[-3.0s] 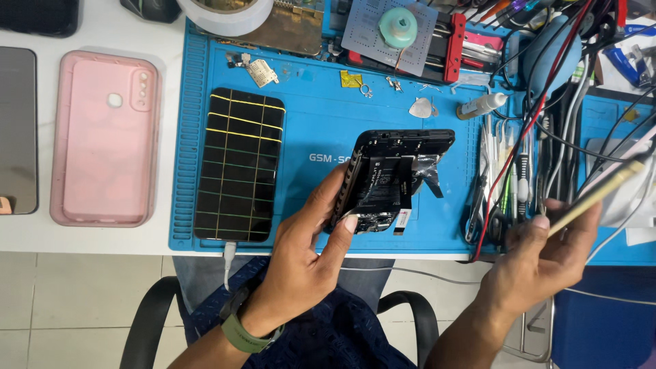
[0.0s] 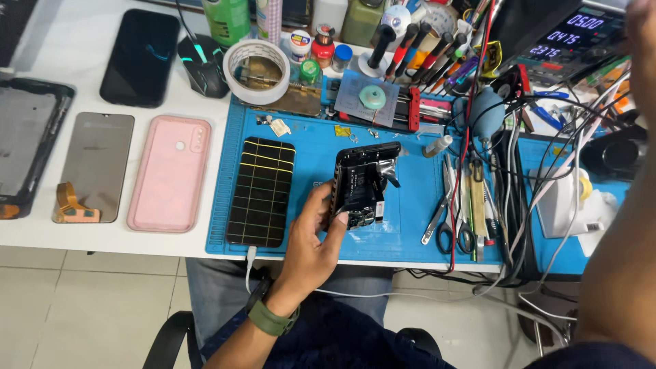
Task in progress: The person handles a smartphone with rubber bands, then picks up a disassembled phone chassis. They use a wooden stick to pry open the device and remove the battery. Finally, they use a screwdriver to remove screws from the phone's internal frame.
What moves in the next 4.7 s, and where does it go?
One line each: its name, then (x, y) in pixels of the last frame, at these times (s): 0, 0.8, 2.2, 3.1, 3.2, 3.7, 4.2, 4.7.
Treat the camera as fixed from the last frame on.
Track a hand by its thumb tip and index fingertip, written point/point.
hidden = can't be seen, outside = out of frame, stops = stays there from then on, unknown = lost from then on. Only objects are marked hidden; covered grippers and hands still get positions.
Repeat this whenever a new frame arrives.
soldering iron with green grip: hidden (414, 275) (430, 262) (432, 267) stops

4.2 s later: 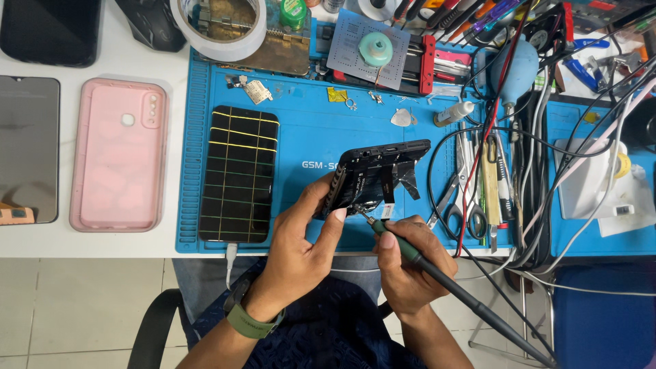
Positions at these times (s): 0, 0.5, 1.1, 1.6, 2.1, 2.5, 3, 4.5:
disassembled black phone chassis: (373, 176) (373, 176) (373, 177) (373, 176) (373, 173) (376, 169) (393, 173) (389, 173)
soldering iron with green grip: (442, 277) (443, 277) (442, 277) (443, 278) (450, 274) (440, 259) (422, 254) (422, 250)
left hand: (342, 217)/(346, 180) (343, 216)/(346, 181) (342, 216)/(346, 181) (343, 217)/(345, 181) (342, 215)/(344, 179) (339, 210)/(342, 176) (331, 195)/(352, 179) (332, 202)/(350, 180)
right hand: (385, 240)/(391, 232) (389, 240)/(394, 232) (386, 240)/(392, 232) (386, 240)/(392, 232) (394, 240)/(399, 232) (403, 239)/(403, 233) (409, 248)/(405, 246) (403, 240)/(405, 235)

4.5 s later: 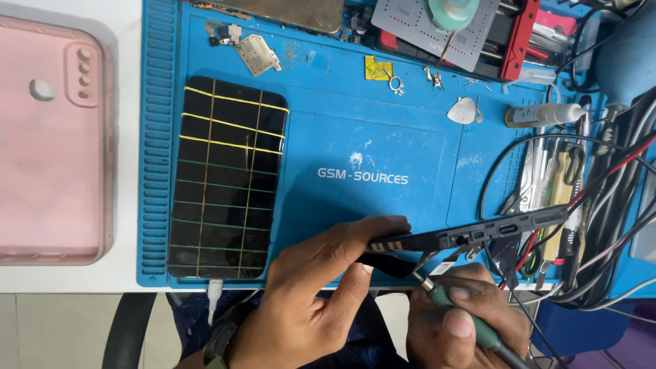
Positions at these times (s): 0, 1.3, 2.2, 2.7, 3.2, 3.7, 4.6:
soldering iron with green grip: (486, 336) (497, 341) stops
right hand: (460, 318)/(456, 298) (454, 308)/(452, 289) (450, 307)/(448, 288) (451, 308)/(449, 287) (451, 308)/(448, 287) (452, 309)/(450, 288) (454, 309)/(454, 289)

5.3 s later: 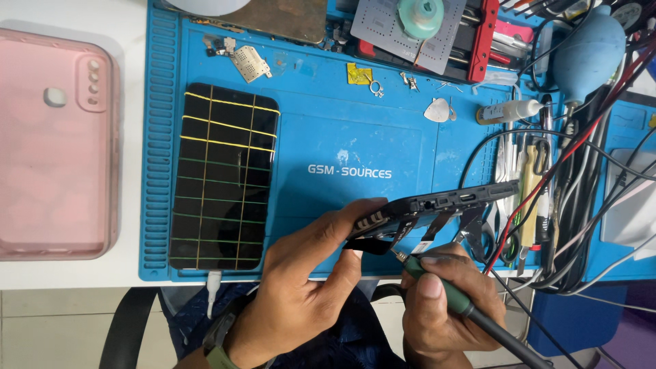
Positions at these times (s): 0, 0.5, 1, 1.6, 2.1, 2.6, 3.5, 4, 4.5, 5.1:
disassembled black phone chassis: (430, 209) (426, 207) (438, 231) stops
soldering iron with green grip: (472, 313) (461, 338) (425, 362) (421, 363) (421, 365) (421, 365) (424, 364) stops
left hand: (360, 251)/(376, 208) (363, 266)/(370, 220) (372, 275)/(377, 242) (372, 274)/(380, 240) (372, 266)/(380, 238) stops
right hand: (431, 281)/(429, 267) (432, 316)/(442, 300) (396, 331)/(407, 309) (393, 323)/(402, 303) (391, 321)/(402, 301) stops

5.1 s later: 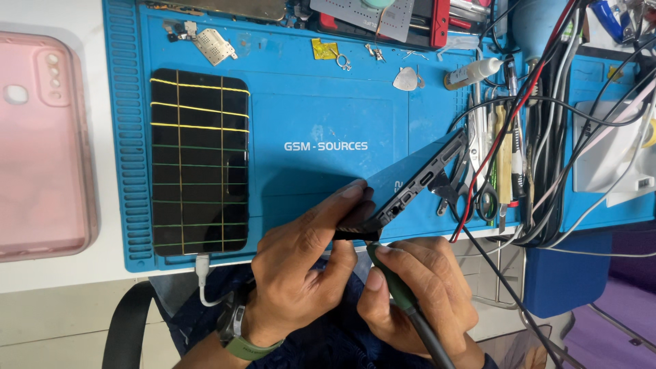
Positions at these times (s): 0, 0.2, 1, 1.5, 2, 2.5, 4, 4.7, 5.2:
disassembled black phone chassis: (408, 190) (408, 189) (408, 189) (397, 189) (397, 189) (395, 189) (388, 179) (388, 179) (363, 169)
soldering iron with green grip: (413, 313) (413, 312) (413, 313) (475, 280) (464, 279) (482, 292) (411, 307) (411, 308) outside
left hand: (349, 233)/(351, 199) (350, 235)/(351, 199) (350, 232)/(353, 199) (343, 225)/(350, 193) (342, 223)/(349, 191) (340, 224)/(346, 191) (336, 231)/(337, 189) (336, 230)/(339, 191) (331, 231)/(322, 184)
right hand: (378, 277)/(386, 258) (378, 278)/(386, 258) (378, 278)/(387, 260) (421, 254)/(419, 240) (401, 246)/(402, 232) (445, 273)/(438, 257) (374, 272)/(380, 251) (372, 270)/(378, 250) outside/(626, 337)

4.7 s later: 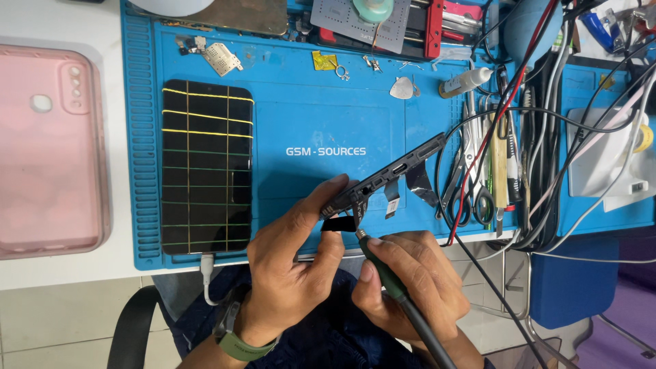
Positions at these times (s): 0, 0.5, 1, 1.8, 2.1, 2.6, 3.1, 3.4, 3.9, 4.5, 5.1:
disassembled black phone chassis: (383, 180) (360, 171) (364, 197) (358, 200) stops
soldering iron with green grip: (406, 302) (650, 360) (516, 294) (480, 277) (482, 279) (477, 272) (476, 274) (481, 275) (486, 280) (515, 332) (491, 344)
small solder wire spool: hidden hidden outside outside outside outside outside outside (340, 36) (380, 214) outside
left hand: (335, 229)/(338, 192) (330, 231)/(322, 185) (353, 234)/(361, 180) (337, 125)/(341, 81) (366, 87)/outside (360, 83)/outside outside outside outside (410, 221)/(385, 184) outside/(395, 336)
right hand: (369, 266)/(375, 248) outside/(616, 333) (499, 266)/(511, 236) (450, 233)/(460, 213) (454, 237)/(462, 215) (449, 238)/(455, 213) (449, 239)/(455, 215) (454, 238)/(460, 215) (461, 241)/(467, 214) (431, 267)/(486, 221) (399, 295)/(423, 267)

